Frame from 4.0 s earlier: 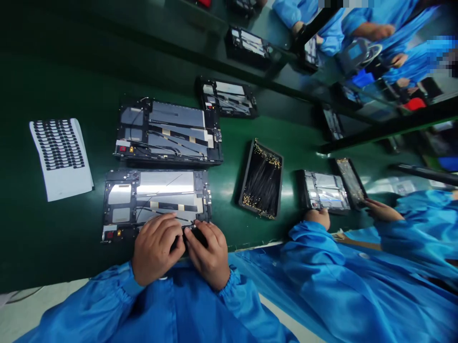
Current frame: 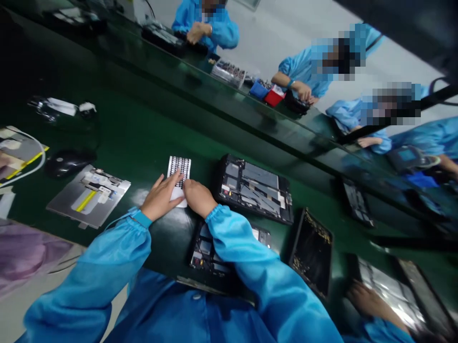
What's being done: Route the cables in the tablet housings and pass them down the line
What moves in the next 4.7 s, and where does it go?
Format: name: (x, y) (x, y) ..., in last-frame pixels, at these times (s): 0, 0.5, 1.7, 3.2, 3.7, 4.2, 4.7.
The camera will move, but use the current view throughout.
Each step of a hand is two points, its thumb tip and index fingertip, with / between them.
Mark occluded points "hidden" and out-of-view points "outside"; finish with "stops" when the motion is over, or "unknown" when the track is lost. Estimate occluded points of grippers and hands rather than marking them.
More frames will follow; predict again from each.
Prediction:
black tablet housing: (229, 252) (229, 252) (236, 243) (238, 242) (233, 245) stops
left hand: (183, 196)/(182, 168) (187, 191)/(188, 172) (221, 270)/(222, 273) (203, 253)/(209, 252) (173, 195)/(176, 174) (171, 198)/(171, 168) (180, 191)/(177, 169)
right hand: (186, 188)/(183, 187) (242, 271)/(237, 272) (231, 278)/(225, 273) (228, 287)/(224, 273) (200, 238)/(194, 230) (171, 186)/(169, 181) (250, 249)/(244, 247)

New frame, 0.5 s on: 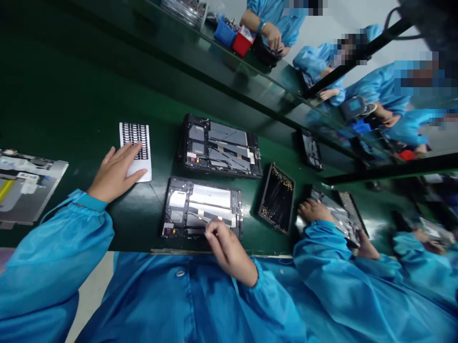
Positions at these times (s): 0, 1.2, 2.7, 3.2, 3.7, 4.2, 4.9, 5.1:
left hand: (144, 166)/(142, 144) (192, 238)/(194, 240) (170, 227)/(175, 224) (129, 175)/(127, 148) (129, 179)/(119, 142) (131, 167)/(124, 142) (223, 240)/(221, 240) (224, 239)/(222, 240)
right hand: (209, 234)/(205, 236) (203, 242)/(197, 239) (201, 250)/(196, 239) (161, 213)/(154, 206) (124, 164)/(121, 159) (212, 211)/(206, 211) (231, 242)/(227, 240) (231, 241)/(225, 239)

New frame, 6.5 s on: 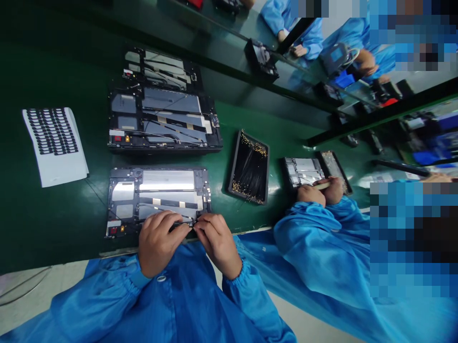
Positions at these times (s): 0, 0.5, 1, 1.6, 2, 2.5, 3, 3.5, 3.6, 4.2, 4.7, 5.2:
black tablet housing: (159, 200) (159, 201) (158, 200) (163, 170) (162, 122) stops
black tablet housing: (162, 71) (162, 71) (162, 71) (162, 71) (162, 71) (102, 53) hidden (150, 222) (143, 229) (101, 234) (101, 234) (148, 209)
left hand: (187, 226)/(188, 228) (182, 231)/(186, 226) (124, 221)/(113, 199) (81, 215)/(71, 171) outside/(6, 37) (54, 28)/(43, 19) unknown
right hand: (197, 229)/(193, 228) (195, 237)/(191, 225) (195, 237)/(194, 221) (215, 205)/(221, 184) (211, 123)/(214, 95) (137, 63)/(144, 67) (153, 11)/(153, 30) (202, 222)/(201, 213) (193, 219)/(195, 206) (63, 165)/(63, 168) (89, 205)/(86, 208) (161, 253)/(156, 251)

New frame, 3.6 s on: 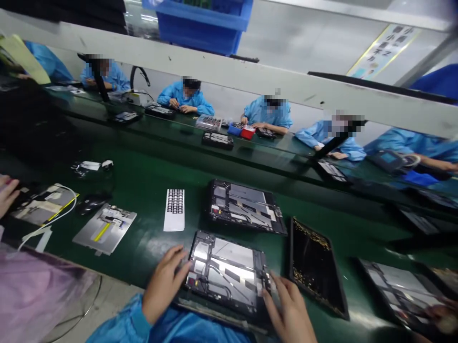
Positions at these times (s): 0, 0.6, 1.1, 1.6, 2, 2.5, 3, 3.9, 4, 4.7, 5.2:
black tablet housing: (228, 274) (214, 262) (214, 262) (230, 259) (230, 258) (230, 258) (230, 257) (231, 259) (229, 258) (218, 261) (218, 261)
left hand: (185, 257)/(189, 246) (178, 221)/(175, 196) (181, 216)/(181, 199) (221, 294)/(225, 288) (217, 291)/(219, 287) (216, 291)/(220, 290) (218, 289)/(221, 292) (219, 292)/(222, 289) (216, 292)/(219, 287) (177, 223)/(177, 205) (179, 218)/(178, 203)
right hand: (263, 287)/(262, 275) (179, 213)/(177, 215) (207, 242)/(204, 243) (233, 311)/(229, 306) (225, 298)/(221, 296) (223, 295)/(220, 295) (229, 298)/(225, 292) (229, 306)/(223, 291) (229, 311)/(222, 292) (183, 217)/(182, 218) (212, 239)/(208, 240)

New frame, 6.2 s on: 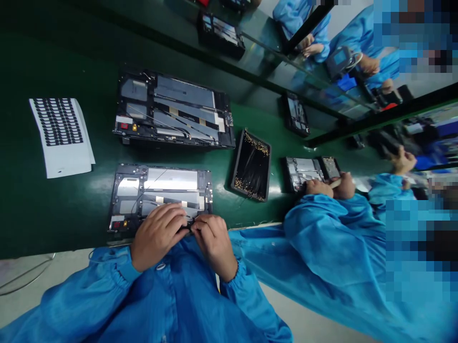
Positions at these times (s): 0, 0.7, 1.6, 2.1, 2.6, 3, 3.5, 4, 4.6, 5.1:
black tablet housing: (161, 198) (161, 197) (162, 198) (162, 199) (161, 200) (161, 200) (162, 199) (161, 199) (162, 199) (159, 219)
left hand: (186, 228)/(188, 223) (186, 227)/(188, 227) (190, 227)/(190, 228) (189, 225)/(189, 221) (188, 231)/(190, 221) (158, 229)/(163, 222) (147, 219)/(149, 214) (148, 219)/(151, 213) (145, 221)/(147, 212) unknown
right hand: (194, 230)/(191, 229) (196, 230)/(191, 226) (199, 228)/(194, 227) (201, 230)/(197, 222) (195, 237)/(192, 225) (196, 237)/(192, 226) (198, 228)/(194, 225) (198, 231)/(193, 225) (198, 235)/(195, 224) (208, 239)/(207, 225)

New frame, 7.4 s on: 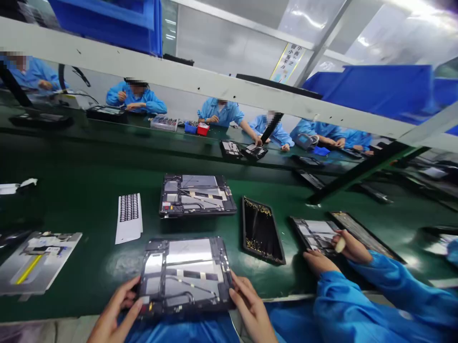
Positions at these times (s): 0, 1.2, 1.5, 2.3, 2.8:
black tablet housing: (197, 194) (190, 165) (184, 168) stops
stack of black tablet housings: (197, 210) (192, 178) (188, 180) stops
right hand: (232, 291)/(227, 273) (204, 186)/(206, 181) (206, 202)/(206, 202) (136, 220)/(135, 223) (199, 255)/(199, 260)

